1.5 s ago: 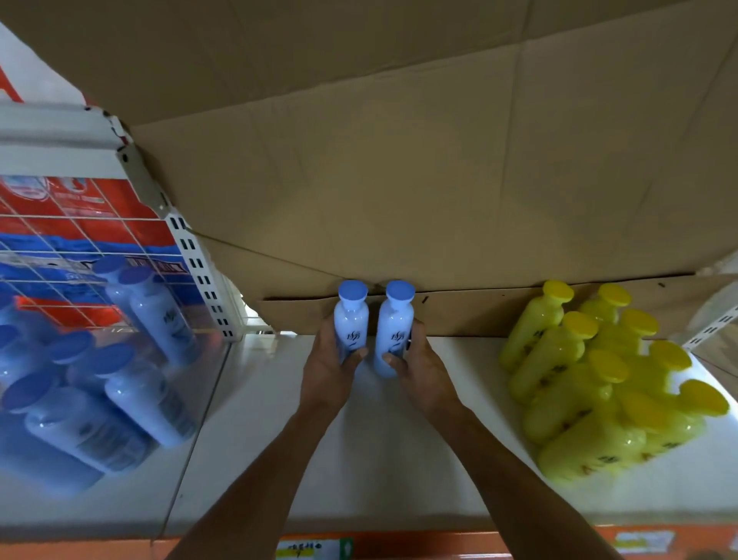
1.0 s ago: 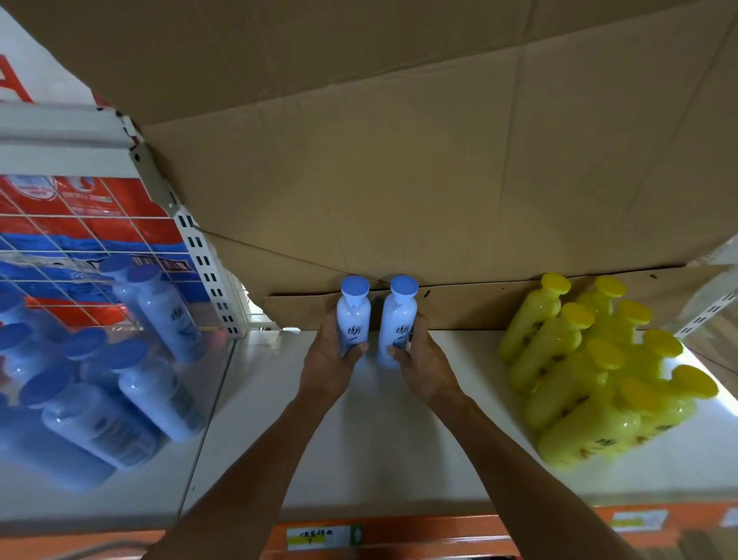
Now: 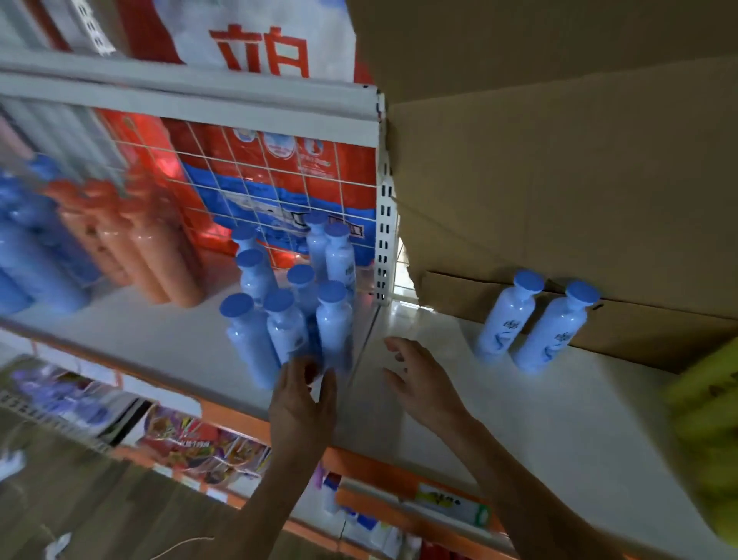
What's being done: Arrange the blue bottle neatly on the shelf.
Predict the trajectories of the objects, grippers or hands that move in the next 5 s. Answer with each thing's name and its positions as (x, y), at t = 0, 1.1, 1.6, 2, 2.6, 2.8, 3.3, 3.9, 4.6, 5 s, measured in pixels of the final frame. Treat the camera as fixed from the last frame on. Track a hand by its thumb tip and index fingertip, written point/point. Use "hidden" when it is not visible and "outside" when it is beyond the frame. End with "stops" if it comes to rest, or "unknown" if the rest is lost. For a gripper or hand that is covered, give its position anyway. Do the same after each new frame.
light blue bottle: (288, 329) (312, 339) (441, 345) (489, 340) (494, 350) (495, 349) (504, 348) (509, 342) (511, 343) (519, 330)
light blue bottle: (334, 328) (392, 344) (526, 359) (572, 365) (558, 366) (557, 366) (562, 361) (566, 356) (567, 356) (570, 342)
left hand: (330, 374)/(321, 367) (335, 369)/(312, 356) (449, 380)/(438, 352) (491, 376)/(480, 348) (488, 398)/(480, 353) (482, 393)/(475, 355) (492, 395)/(481, 358) (500, 389)/(481, 356) (497, 388)/(482, 357) (459, 396)/(451, 367)
right hand: (383, 370)/(386, 337) (377, 367)/(396, 344) (492, 377)/(524, 360) (529, 383)/(572, 366) (520, 397)/(547, 379) (523, 401)/(544, 380) (529, 404)/(552, 384) (529, 396)/(558, 375) (525, 398)/(553, 376) (506, 424)/(514, 407)

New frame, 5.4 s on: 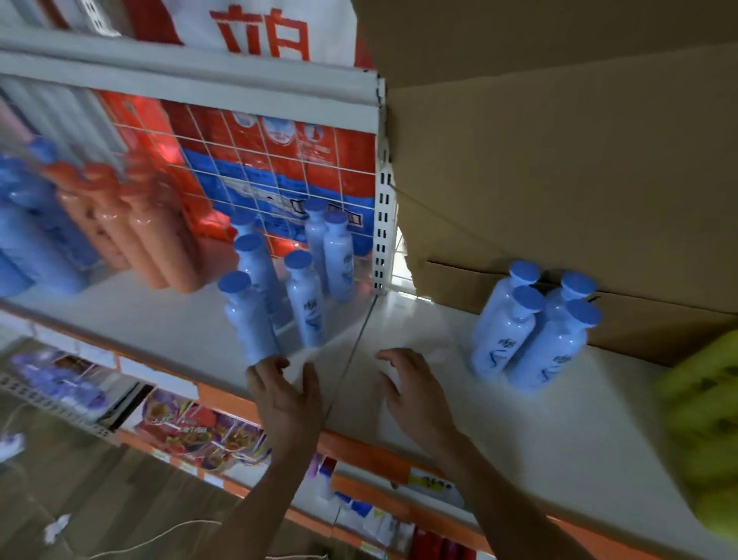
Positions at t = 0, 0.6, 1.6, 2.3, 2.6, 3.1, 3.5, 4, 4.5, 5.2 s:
light blue bottle: (250, 319) (264, 314) (476, 364) (500, 367) (504, 364) stops
light blue bottle: (306, 299) (310, 296) (536, 380) (560, 379) stops
left hand: (308, 370)/(287, 364) (287, 344)/(265, 326) (474, 411)/(462, 372) (500, 411)/(483, 373) (506, 408)/(487, 372) (504, 408)/(485, 372) (506, 412)/(480, 372) (416, 393)/(409, 370) (283, 322)/(249, 297) (285, 301)/(265, 280)
right hand: (381, 376)/(378, 355) (295, 330)/(312, 307) (503, 409)/(527, 384) (530, 408)/(559, 382) (531, 408)/(558, 380) (532, 415)/(552, 393) (532, 427)/(557, 415) (450, 421)/(448, 409) (350, 348)/(355, 327) (328, 290)/(356, 262)

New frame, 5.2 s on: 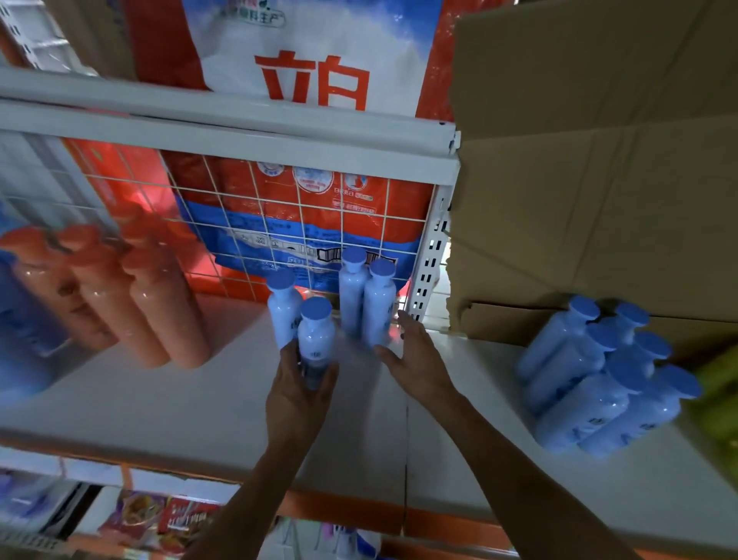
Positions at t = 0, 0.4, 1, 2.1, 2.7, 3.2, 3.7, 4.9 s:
light blue bottle: (316, 341) (319, 341) (408, 373) (460, 335) (461, 328) (466, 322) (471, 332) (513, 349)
light blue bottle: (378, 303) (381, 303) (462, 368) (497, 346) (500, 334) (500, 327) (501, 318) (501, 318)
left hand: (335, 367)/(307, 344) (338, 370)/(313, 345) (417, 407)/(403, 375) (468, 367)/(448, 340) (457, 369)/(448, 341) (465, 360)/(454, 339) (469, 371)/(458, 347) (457, 392)/(442, 358)
right hand: (375, 345)/(396, 310) (364, 323)/(378, 300) (436, 395)/(459, 374) (477, 381)/(494, 362) (481, 369)/(492, 354) (478, 359)/(493, 351) (488, 381)/(505, 363) (479, 426)/(474, 399)

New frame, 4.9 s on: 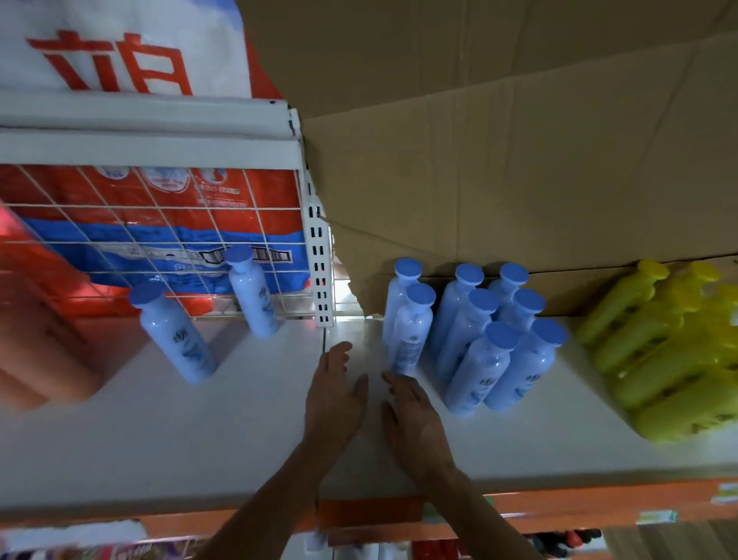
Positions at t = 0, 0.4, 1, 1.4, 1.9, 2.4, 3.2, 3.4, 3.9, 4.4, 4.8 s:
light blue bottle: (175, 334) (175, 334) (178, 323) (231, 332) (339, 352) (360, 356) (361, 349) (360, 345) (358, 345) (359, 347) (363, 353)
light blue bottle: (253, 293) (253, 293) (254, 292) (279, 318) (395, 366) (417, 382) (412, 388) stops
left hand: (365, 376)/(349, 345) (224, 380)/(199, 375) (204, 350)/(176, 336) (245, 366)/(227, 341) (348, 386)/(334, 360) (379, 381)/(361, 340) (383, 319)/(377, 314) (383, 319)/(377, 314) (383, 320)/(376, 312) (380, 373)/(367, 335) (373, 383)/(364, 348)
right hand: (387, 406)/(382, 380) (285, 360)/(290, 330) (245, 321)/(266, 296) (260, 351)/(281, 317) (372, 394)/(404, 359) (394, 419)/(425, 375) (407, 287)/(421, 277) (423, 302)/(422, 283) (415, 317)/(425, 311) (422, 312)/(407, 297) (411, 304)/(397, 285)

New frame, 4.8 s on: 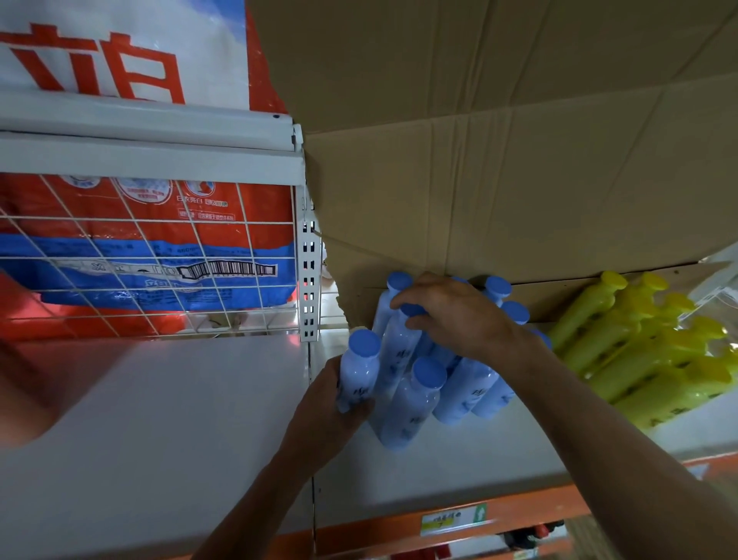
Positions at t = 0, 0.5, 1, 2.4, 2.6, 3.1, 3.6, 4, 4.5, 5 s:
light blue bottle: (399, 344) (400, 325) stops
light blue bottle: (359, 369) (366, 376) (373, 383) (404, 382) (405, 376) (407, 371) (407, 371) (399, 369) (401, 373) (401, 359)
light blue bottle: (412, 404) (412, 404) (418, 399) (449, 403) (450, 406) (461, 418) (462, 420) (461, 421) (447, 421) (418, 414)
left hand: (369, 400)/(358, 364) (376, 412)/(363, 376) (383, 426)/(375, 390) (417, 415)/(393, 378) (417, 410)/(394, 373) (415, 414)/(396, 384) (420, 415)/(393, 387) (408, 408)/(390, 395) (410, 435)/(388, 399) (389, 447)/(382, 407)
right hand: (407, 319)/(392, 300) (423, 317)/(411, 290) (406, 411)/(431, 352) (436, 434)/(456, 387) (436, 436)/(460, 388) (445, 443)/(467, 409) (444, 446)/(466, 409) (441, 447)/(461, 408) (430, 456)/(447, 417) (400, 454)/(418, 424)

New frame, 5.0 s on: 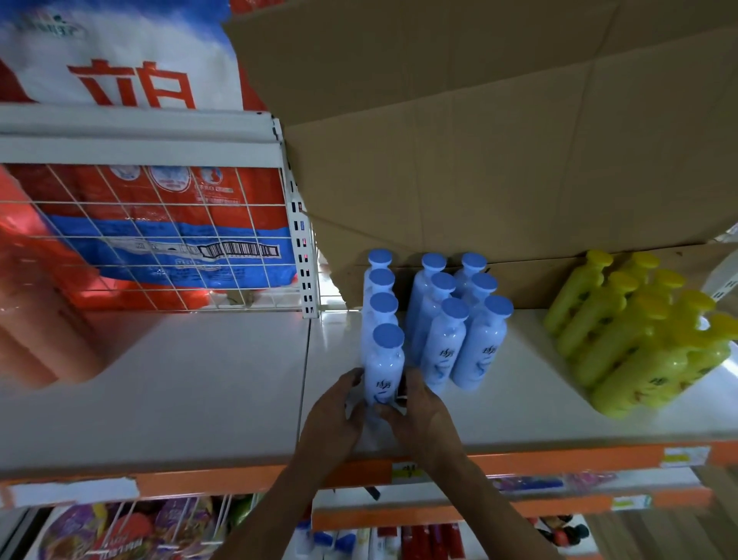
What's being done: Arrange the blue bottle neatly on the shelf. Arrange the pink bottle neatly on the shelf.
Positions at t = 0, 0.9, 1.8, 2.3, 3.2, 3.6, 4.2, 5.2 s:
pink bottle with orange cap: hidden hidden outside outside outside outside (18, 317) (126, 279)
pink bottle with orange cap: (52, 327) (52, 327) (52, 327) (52, 327) (65, 318) (74, 316) (154, 314) (212, 291)
left hand: (365, 400)/(362, 367) (365, 412)/(363, 369) (153, 431)/(154, 392) outside outside (1, 364)/outside (43, 355)/(44, 327) (146, 316)/(133, 289)
right hand: (373, 405)/(391, 380) (370, 411)/(394, 379) (229, 424)/(243, 380) (93, 417)/(86, 374) outside/(31, 322) outside/(33, 309) (104, 344)/(118, 299) (174, 313)/(192, 283)

